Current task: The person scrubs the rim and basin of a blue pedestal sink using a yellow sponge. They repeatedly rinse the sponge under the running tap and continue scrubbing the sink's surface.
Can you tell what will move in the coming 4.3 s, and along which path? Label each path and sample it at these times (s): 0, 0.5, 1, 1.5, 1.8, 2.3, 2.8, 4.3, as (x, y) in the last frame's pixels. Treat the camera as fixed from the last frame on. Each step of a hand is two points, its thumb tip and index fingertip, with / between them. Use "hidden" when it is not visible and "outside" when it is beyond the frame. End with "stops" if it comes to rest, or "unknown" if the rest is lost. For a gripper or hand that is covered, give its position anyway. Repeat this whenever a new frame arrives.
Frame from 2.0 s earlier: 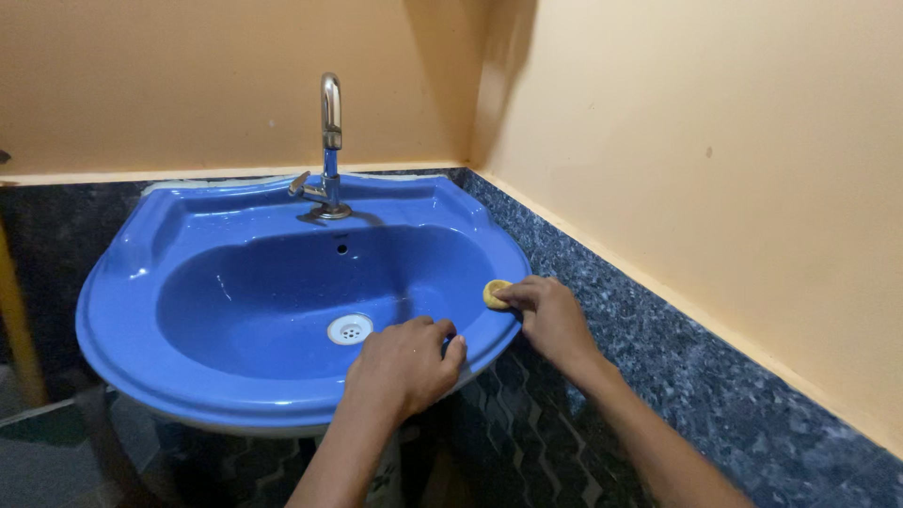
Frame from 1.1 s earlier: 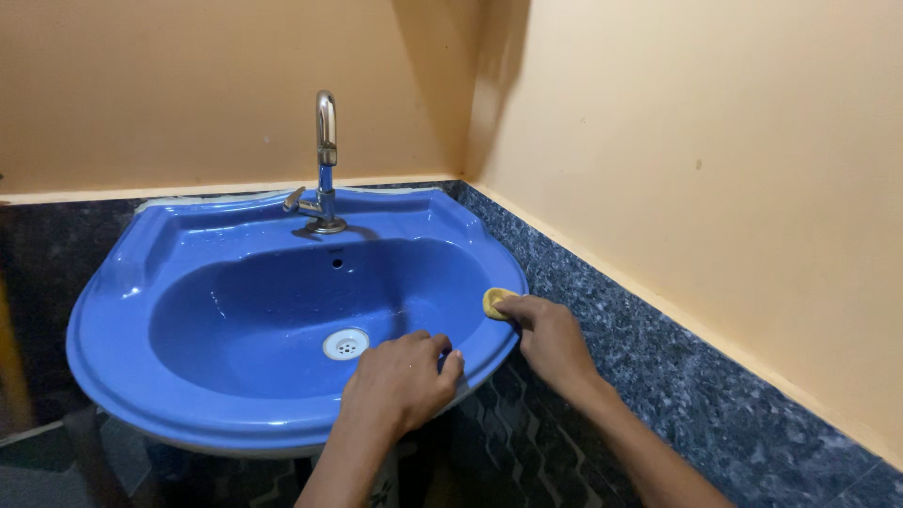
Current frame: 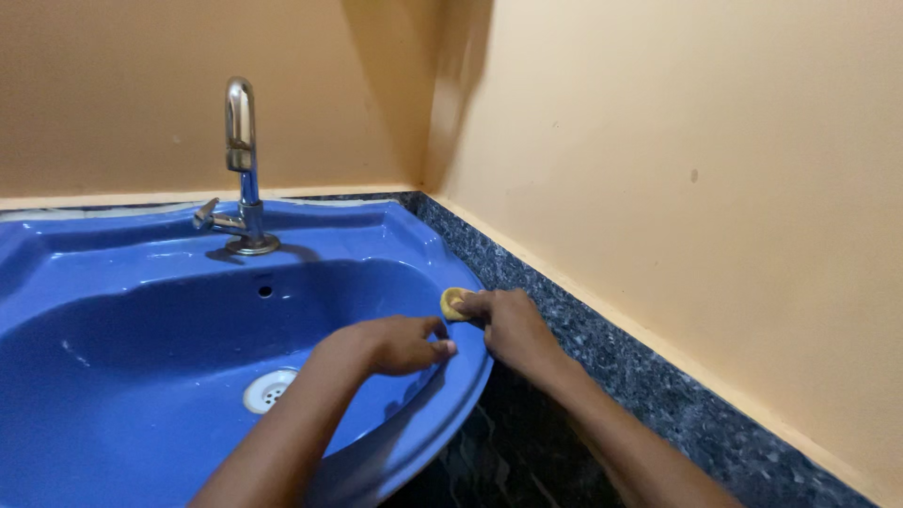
yellow sponge: (456, 303) (449, 286) (463, 314) (446, 268) (449, 272) (453, 306) (444, 264) (448, 302)
left hand: (454, 349)/(442, 336) (428, 334)/(436, 302) (405, 329)/(421, 288) stops
right hand: (480, 320)/(455, 297) (482, 300)/(451, 279) (494, 329)/(469, 315) (473, 280)/(445, 263) (476, 284)/(446, 270) (480, 318)/(454, 304) (471, 275)/(445, 261) (475, 311)/(455, 303)

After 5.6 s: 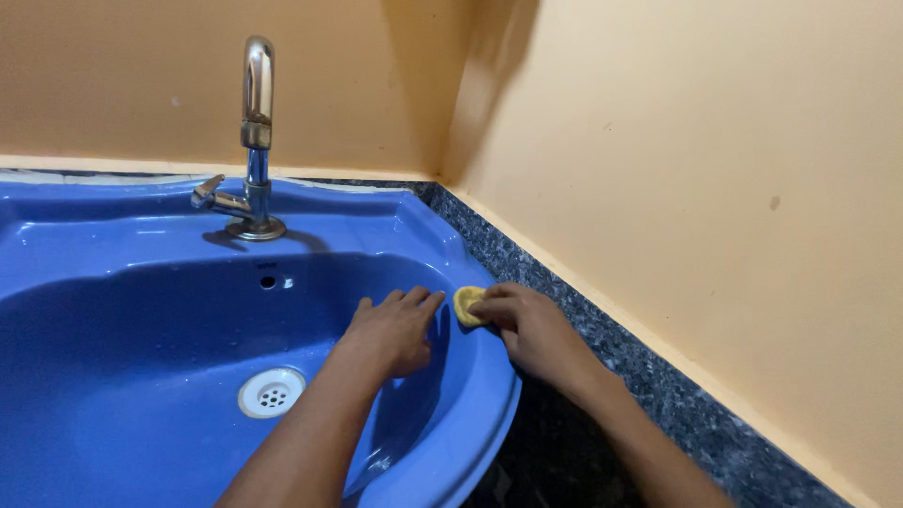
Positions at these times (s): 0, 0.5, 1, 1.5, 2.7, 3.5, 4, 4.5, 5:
yellow sponge: (470, 306) (466, 273) (484, 297) (482, 300) (491, 330) (477, 276) (492, 323) (483, 310) (468, 276)
left hand: (419, 349)/(438, 294) (419, 349)/(437, 290) (424, 348)/(437, 287) (433, 350)/(450, 290) (432, 355)/(455, 295) (433, 359)/(456, 301) (432, 358)/(456, 301) (430, 357)/(454, 300) (428, 356)/(449, 304)
right hand: (496, 325)/(473, 313) (498, 293)/(469, 273) (511, 319)/(484, 298) (506, 318)/(484, 302) (513, 346)/(492, 329) (501, 294)/(481, 277) (519, 344)/(492, 325) (504, 329)/(488, 310) (496, 288)/(471, 271)

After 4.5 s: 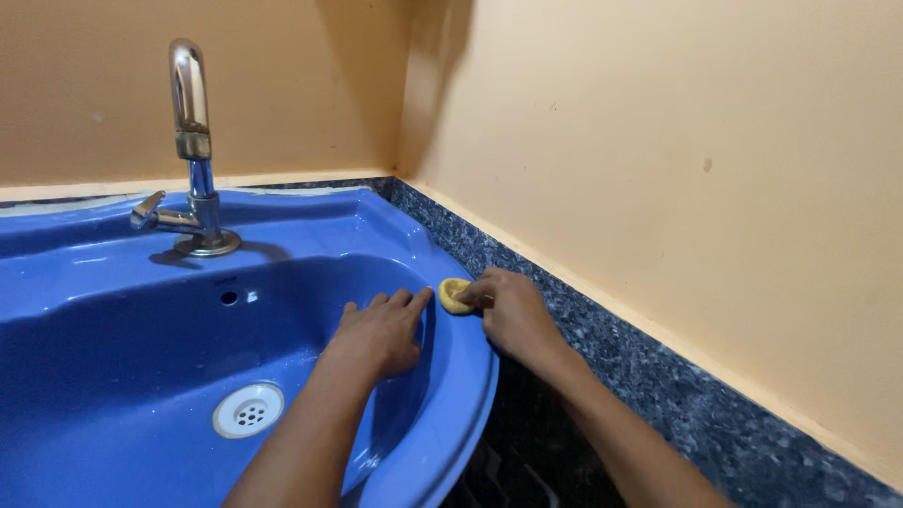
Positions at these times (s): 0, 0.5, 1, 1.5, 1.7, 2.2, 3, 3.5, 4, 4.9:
yellow sponge: (456, 295) (437, 262) (463, 292) (469, 327) (467, 324) (445, 264) (465, 302) (471, 338) (445, 274) (452, 311)
right hand: (479, 311)/(460, 294) (467, 271)/(439, 256) (486, 308)/(466, 293) (484, 352)/(466, 330) (487, 344)/(468, 324) (470, 276)/(448, 263) (486, 322)/(468, 302) (497, 354)/(476, 335) (474, 284)/(446, 271) (493, 328)/(453, 314)

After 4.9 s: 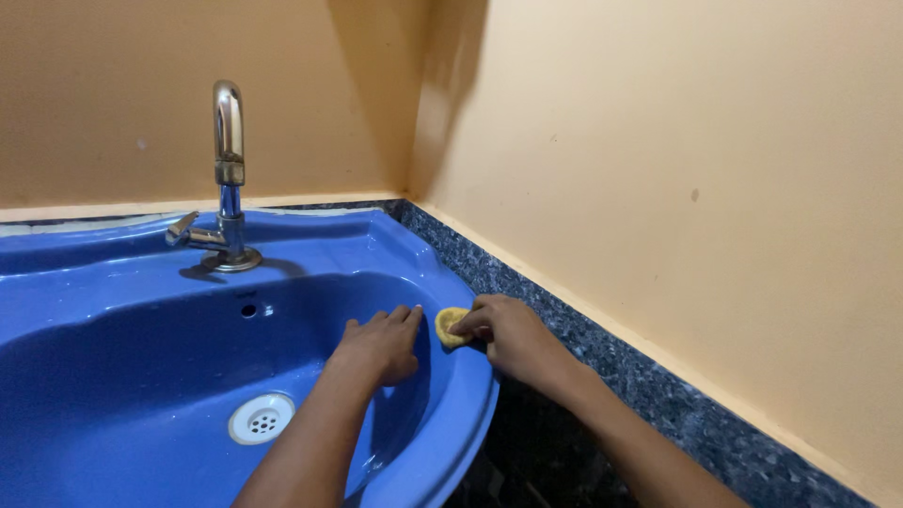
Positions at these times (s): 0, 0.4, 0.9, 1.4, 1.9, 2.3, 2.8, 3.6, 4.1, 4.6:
yellow sponge: (453, 326) (440, 316) (424, 293) (443, 347) (452, 336) (439, 298) (436, 330) (420, 263) (400, 242) (421, 268)
left hand: (405, 362)/(417, 306) (402, 362)/(411, 305) (398, 362)/(405, 309) (399, 354)/(405, 307) (399, 356)/(407, 308) (397, 358)/(407, 310) (402, 364)/(407, 309) (392, 355)/(403, 305) (382, 336)/(390, 275) (385, 327)/(390, 274)
right hand: (492, 343)/(454, 329) (477, 332)/(440, 317) (457, 309)/(426, 299) (485, 366)/(444, 353) (494, 356)/(448, 335) (476, 315)/(437, 301) (450, 347)/(438, 335) (431, 274)/(421, 264) (401, 250)/(402, 240) (422, 279)/(424, 270)

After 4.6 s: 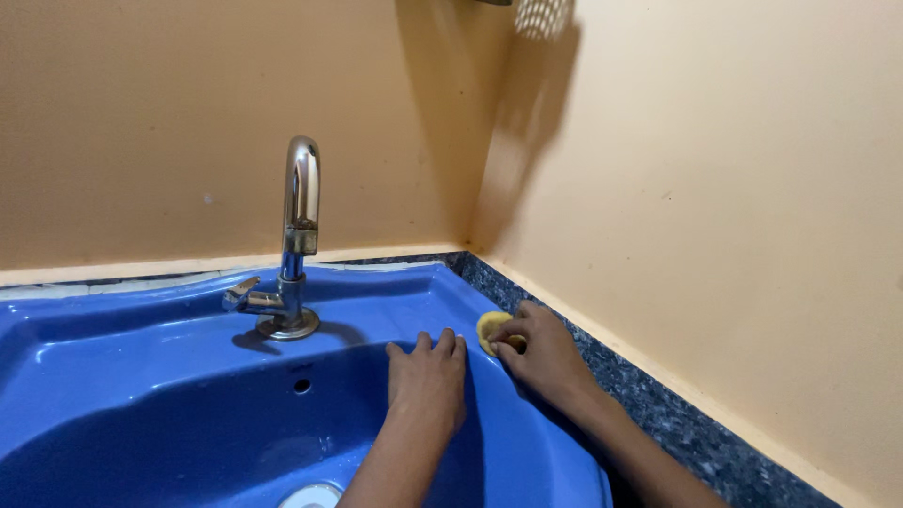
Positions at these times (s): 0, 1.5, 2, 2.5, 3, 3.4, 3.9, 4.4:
yellow sponge: (494, 332) (504, 325) (500, 325) (491, 322) (474, 303) (484, 312) (459, 294) (456, 289)
left hand: (452, 398)/(457, 335) (447, 398)/(455, 336) (447, 401)/(456, 334) (450, 395)/(458, 334) (449, 401)/(459, 334) (454, 407)/(461, 332) (457, 417)/(457, 331) (454, 416)/(459, 333)
right hand: (496, 345)/(497, 333) (503, 335)/(511, 323) (504, 336)/(504, 329) (501, 328)/(498, 316) (480, 304)/(484, 297) (493, 319)/(490, 310) (468, 298)/(465, 290) (462, 293)/(465, 285)

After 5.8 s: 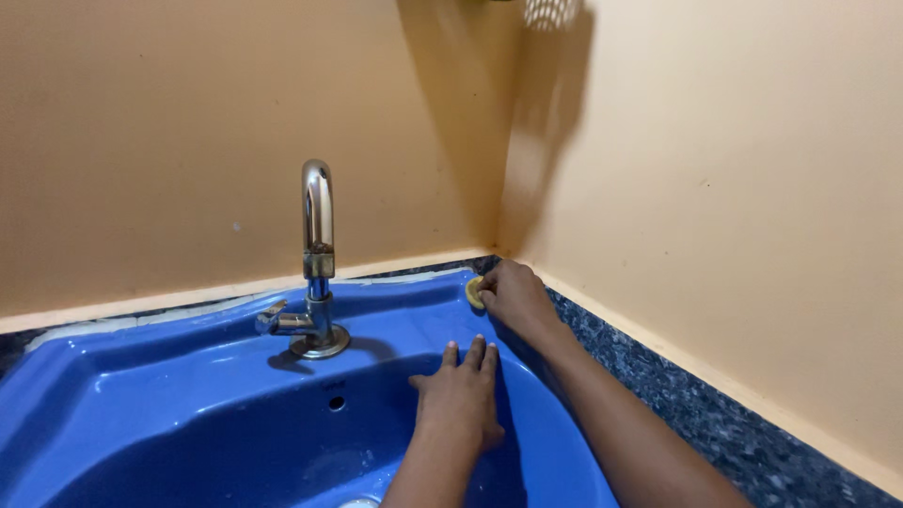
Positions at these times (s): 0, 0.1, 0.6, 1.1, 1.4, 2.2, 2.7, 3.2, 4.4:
yellow sponge: (477, 292) (480, 289) (502, 313) (474, 289) (466, 285) (507, 314) (474, 287) (475, 289) (468, 280)
right hand: (484, 295)/(485, 288) (487, 295)/(489, 289) (510, 314)/(510, 308) (482, 291)/(482, 285) (474, 286)/(474, 279) (514, 316)/(515, 307) (480, 291)/(482, 283) (483, 294)/(478, 288) (471, 287)/(472, 279)

